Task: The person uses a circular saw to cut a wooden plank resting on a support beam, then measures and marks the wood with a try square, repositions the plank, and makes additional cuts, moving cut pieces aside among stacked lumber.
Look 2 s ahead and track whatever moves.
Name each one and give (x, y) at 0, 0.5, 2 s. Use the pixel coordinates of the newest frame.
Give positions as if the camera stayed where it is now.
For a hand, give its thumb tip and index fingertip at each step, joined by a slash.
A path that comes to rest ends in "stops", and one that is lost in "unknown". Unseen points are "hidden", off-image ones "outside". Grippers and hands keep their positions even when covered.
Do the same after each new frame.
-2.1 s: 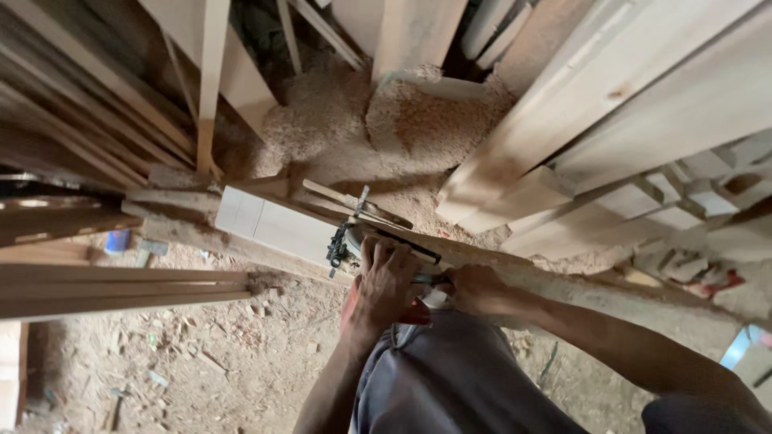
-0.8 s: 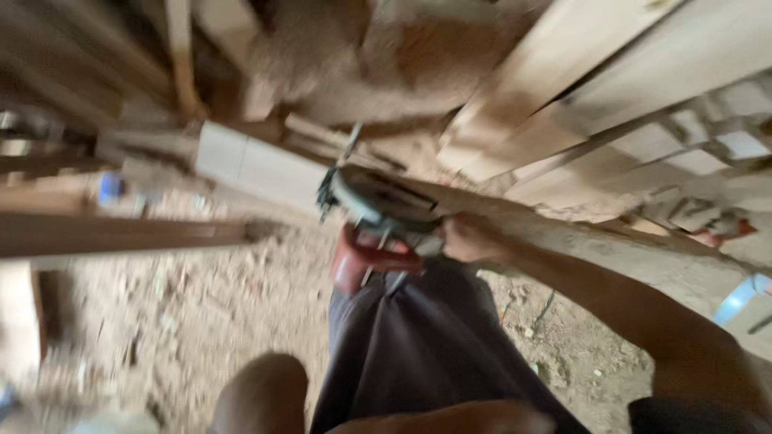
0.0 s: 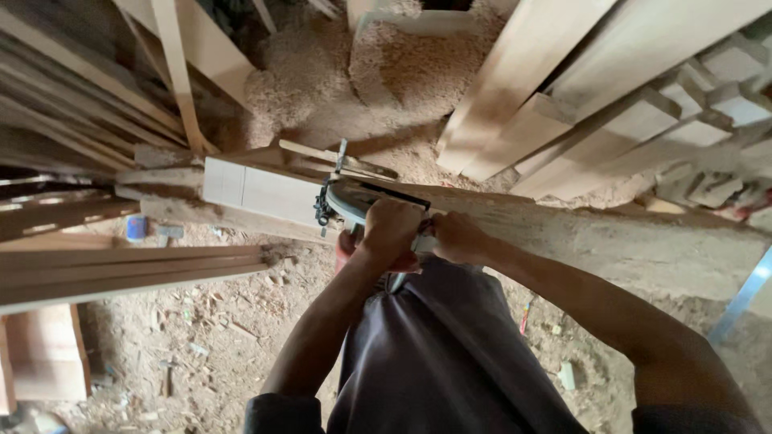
right hand: (440, 243)/(434, 233) (434, 239)/(435, 226) (410, 260)/(417, 216)

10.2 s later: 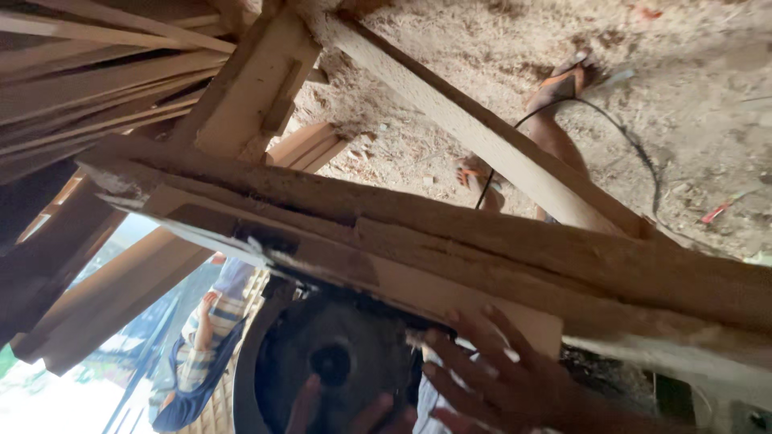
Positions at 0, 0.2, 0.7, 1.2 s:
circular saw with red handle: (332, 368) (327, 384) (326, 414) (329, 410)
left hand: (387, 422)/(400, 404) outside/(396, 432) outside/(412, 428) outside/(409, 424)
right hand: (440, 408)/(435, 361) outside/(434, 385) outside outside/(434, 419)

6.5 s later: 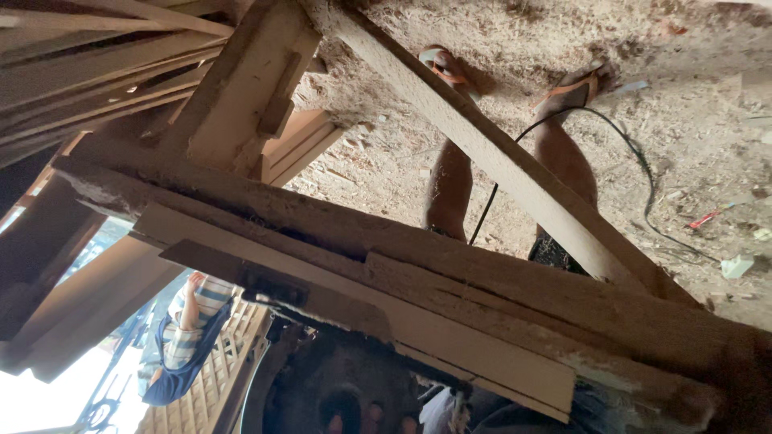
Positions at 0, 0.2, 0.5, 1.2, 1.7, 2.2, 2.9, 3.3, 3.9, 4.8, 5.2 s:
circular saw with red handle: hidden (340, 397) outside outside outside (372, 348) outside outside outside outside outside

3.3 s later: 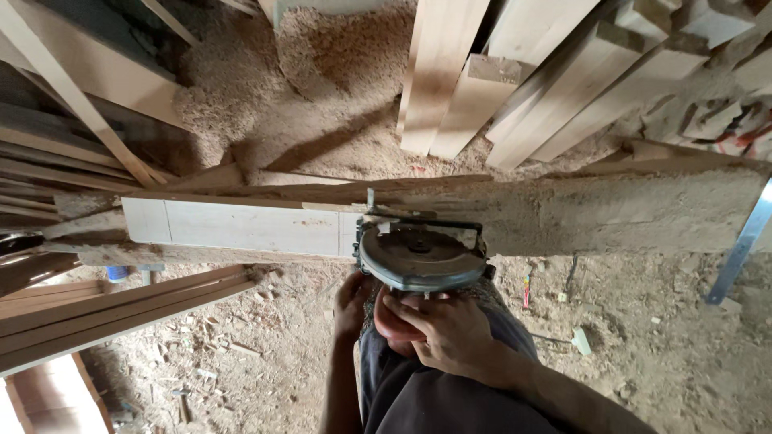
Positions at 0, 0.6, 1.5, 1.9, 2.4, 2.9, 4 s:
left hand: (368, 280)/(371, 270) (363, 273)/(365, 271) (360, 277)/(365, 277) (367, 278)/(369, 275) (376, 269)/(379, 266) (399, 281)/(389, 263) (380, 261)/(369, 281)
right hand: (414, 338)/(386, 298) (408, 343)/(379, 301) (411, 343)/(381, 301) (414, 345)/(383, 303) (423, 343)/(397, 304) (427, 344)/(400, 307) (425, 342)/(397, 301)

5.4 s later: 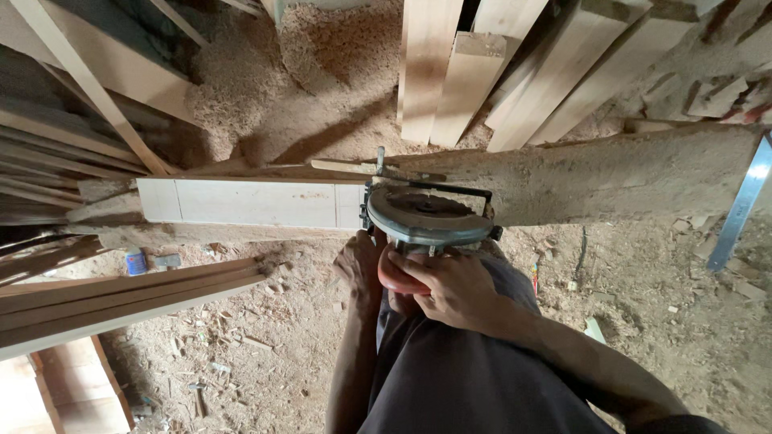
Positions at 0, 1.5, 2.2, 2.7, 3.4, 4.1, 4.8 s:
circular saw with red handle: (425, 227) (398, 236) (399, 243) (398, 243) (454, 232) (450, 229) (404, 226)
left hand: (379, 224)/(370, 252) (353, 230)/(340, 233) (354, 233)/(340, 237) (350, 234)/(341, 236) (364, 247)/(365, 247) (380, 242)/(371, 241) (355, 226)/(349, 227)
right hand: (411, 291)/(390, 255) (389, 297)/(380, 267) (394, 300)/(385, 276) (391, 297)/(381, 272) (432, 296)/(427, 264) (435, 288)/(430, 262) (394, 283)/(395, 269)

